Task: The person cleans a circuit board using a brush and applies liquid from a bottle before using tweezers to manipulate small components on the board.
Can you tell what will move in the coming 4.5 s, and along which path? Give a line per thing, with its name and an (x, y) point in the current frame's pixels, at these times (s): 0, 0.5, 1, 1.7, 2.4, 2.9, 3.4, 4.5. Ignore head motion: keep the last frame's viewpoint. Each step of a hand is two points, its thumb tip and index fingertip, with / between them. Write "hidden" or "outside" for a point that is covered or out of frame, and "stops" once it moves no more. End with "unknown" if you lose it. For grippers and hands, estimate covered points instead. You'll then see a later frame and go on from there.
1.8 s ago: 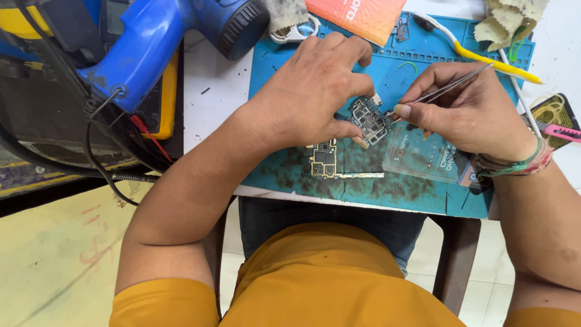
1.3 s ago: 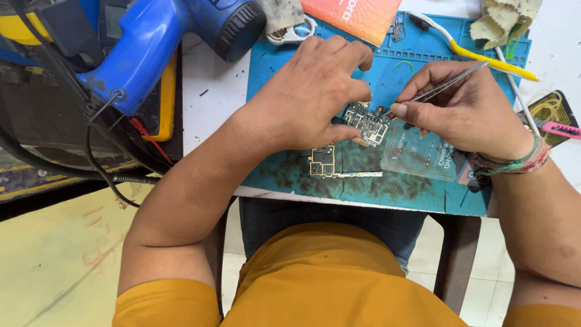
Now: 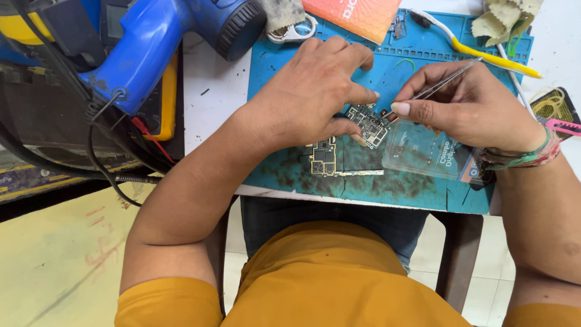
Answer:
left hand: (355, 140)/(375, 102) (356, 139)/(376, 101) (355, 139)/(375, 101) (356, 141)/(374, 102) (355, 140)/(374, 101) (355, 140)/(374, 101) (354, 140)/(372, 101) (355, 144)/(348, 105)

